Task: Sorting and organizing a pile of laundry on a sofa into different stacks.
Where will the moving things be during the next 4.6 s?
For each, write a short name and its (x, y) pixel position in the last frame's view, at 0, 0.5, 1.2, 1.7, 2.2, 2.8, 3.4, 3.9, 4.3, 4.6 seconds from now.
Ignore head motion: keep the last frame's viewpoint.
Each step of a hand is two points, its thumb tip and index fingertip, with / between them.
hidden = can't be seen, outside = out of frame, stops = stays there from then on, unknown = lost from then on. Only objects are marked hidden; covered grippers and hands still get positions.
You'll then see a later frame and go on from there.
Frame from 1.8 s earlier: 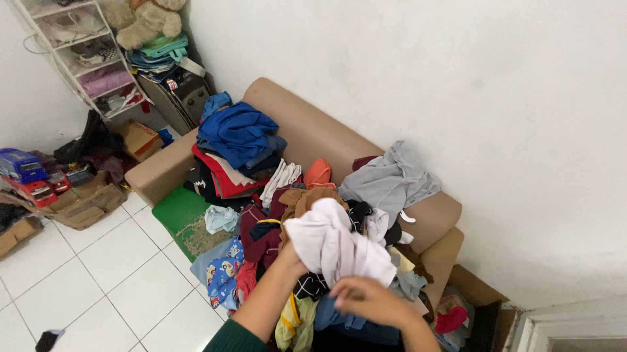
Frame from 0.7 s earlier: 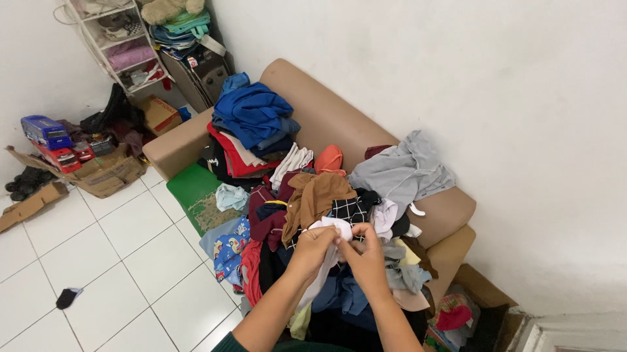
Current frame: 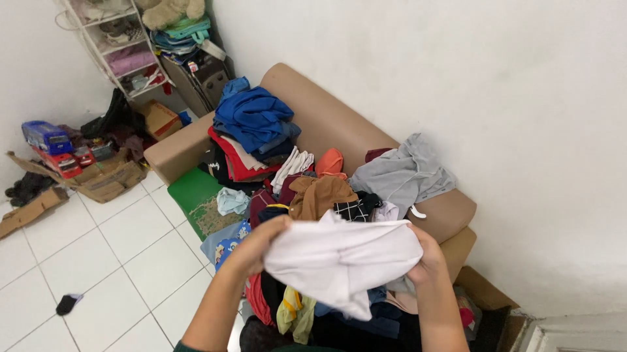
white tank top: (341, 260) (335, 274) (311, 287) (316, 228) (309, 263) (314, 277) (298, 246) (313, 266) (332, 187) (350, 188)
left hand: (290, 224)/(296, 225) (345, 230)/(357, 239) (305, 286)/(309, 291) (234, 233)/(234, 224) (240, 266)/(247, 266) (242, 285)/(243, 281) (215, 245)/(213, 241) (230, 283)/(234, 285) (231, 151)/(251, 159) (251, 166)/(238, 166)
right hand: (405, 222)/(393, 222) (350, 260)/(361, 234) (354, 251)/(340, 251) (395, 262)/(395, 253) (392, 276)/(393, 277) (397, 277)/(399, 279) (403, 249)/(403, 243) (418, 276)/(417, 275) (477, 192)/(481, 199) (531, 175)/(528, 176)

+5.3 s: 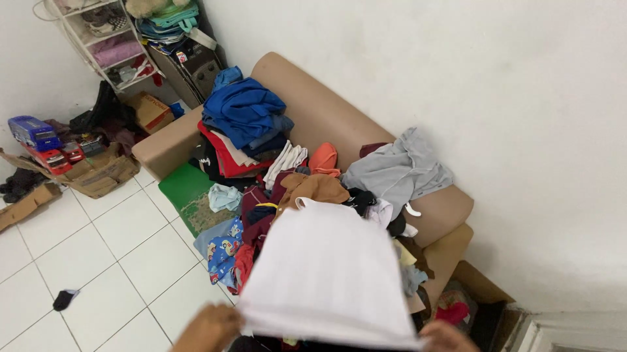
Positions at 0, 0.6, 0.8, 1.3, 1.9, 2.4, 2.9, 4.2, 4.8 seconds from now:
white tank top: (326, 274) (331, 248) (328, 252) (334, 247) (337, 238) (333, 267) (334, 248) (274, 292) (317, 292)
left hand: (235, 332)/(237, 330) (284, 235)/(275, 211) (288, 275)/(272, 252) (295, 281)/(284, 268) (237, 201)/(232, 185) (203, 255)/(196, 250) (280, 215)/(286, 217) (260, 262)/(297, 261) (281, 249)/(330, 264)
right hand: (431, 341)/(419, 327) (405, 251)/(404, 247) (373, 289)/(380, 285) (385, 273)/(386, 279) (449, 224)/(448, 219) (480, 278)/(474, 273) (385, 241)/(383, 237) (287, 351)/(263, 347) (333, 282)/(332, 268)

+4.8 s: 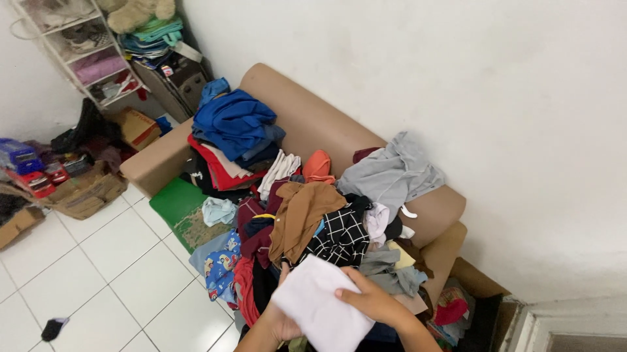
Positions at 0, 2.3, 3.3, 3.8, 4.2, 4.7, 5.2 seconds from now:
white tank top: (321, 303) (237, 244) (206, 270) (173, 211) (175, 188) (181, 191) (181, 191)
light gray button-up shirt: (392, 175) (362, 208) (271, 248) (200, 227) (185, 212) (196, 208) (168, 206)
left hand: (282, 262)/(331, 274) (231, 248)/(241, 244) (202, 273)/(207, 269) (171, 215)/(174, 216) (173, 199)/(173, 201) (192, 221)/(197, 221) (165, 208)/(180, 202)
right hand: (336, 291)/(333, 278) (372, 266)/(369, 268) (276, 252)/(272, 253) (200, 213)/(211, 220) (187, 195)/(200, 194) (224, 191)/(226, 193) unknown

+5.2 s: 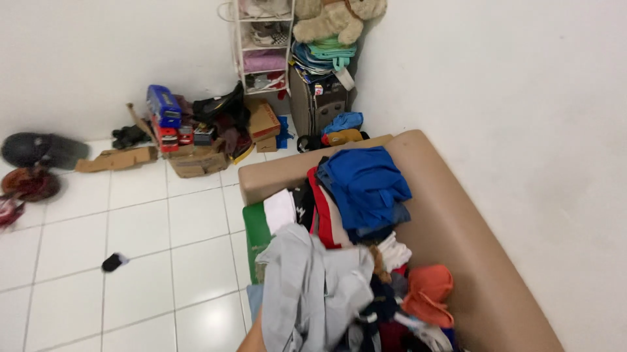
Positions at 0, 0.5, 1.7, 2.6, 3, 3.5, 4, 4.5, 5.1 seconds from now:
light gray button-up shirt: (312, 288) outside outside outside outside outside outside outside outside
left hand: (293, 259)/(310, 260) outside/(281, 332) outside outside outside outside (278, 312)/(293, 304) outside outside

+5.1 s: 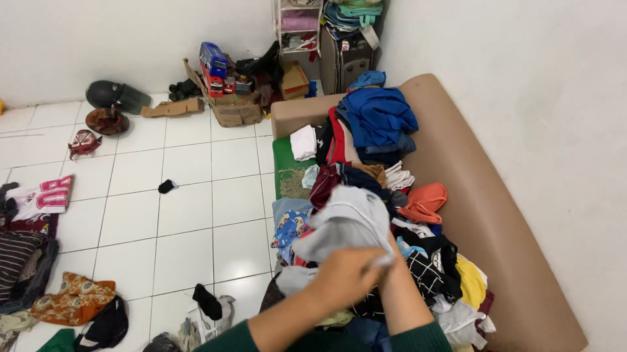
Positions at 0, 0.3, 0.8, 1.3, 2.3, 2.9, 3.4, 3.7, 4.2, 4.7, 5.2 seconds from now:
light gray button-up shirt: (345, 230) (365, 219) (385, 240) (423, 208) (294, 232) (378, 228) (399, 262) (464, 264) (379, 270) (369, 271) (362, 302)
left hand: (377, 268)/(386, 255) (384, 306)/(394, 293) (358, 274)/(372, 263) (327, 177)/(331, 169) (219, 173)/(244, 170) (360, 249)/(347, 205) (370, 261)/(368, 254) (393, 251)/(390, 250) (301, 239)/(298, 235) (280, 234)/(276, 239) (276, 289)/(269, 293)
right hand: (365, 222)/(355, 219) (372, 237)/(364, 232) (359, 221)/(354, 217) (538, 220)/(553, 221) (381, 232)/(365, 225) (393, 218)/(367, 210) (474, 260)/(444, 242) (569, 239)/(525, 220) (393, 305)/(397, 288) (429, 319)/(422, 309) outside

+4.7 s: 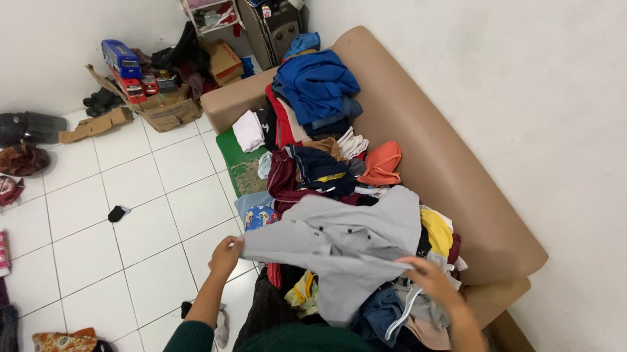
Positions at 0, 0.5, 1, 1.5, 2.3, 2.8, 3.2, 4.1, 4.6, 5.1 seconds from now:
light gray button-up shirt: (338, 246) (341, 274) (351, 274) (349, 269) (356, 265) (339, 264) (346, 259) stops
left hand: (242, 237)/(242, 242) (255, 290)/(250, 295) (290, 264)/(277, 251) (282, 238)/(280, 241) (314, 260)/(304, 250) (273, 255)/(269, 258) (362, 277)/(371, 271) (367, 290)/(374, 288) (381, 288)/(381, 282) (375, 287)/(376, 281)
right hand: (401, 274)/(394, 266) (411, 311)/(412, 315) (401, 304)/(420, 307) (412, 281)/(416, 278) (392, 291)/(412, 284) (377, 284)/(378, 278) (380, 295)/(385, 291) (361, 291)/(367, 291) (371, 291)/(367, 292) (381, 289)/(374, 285)

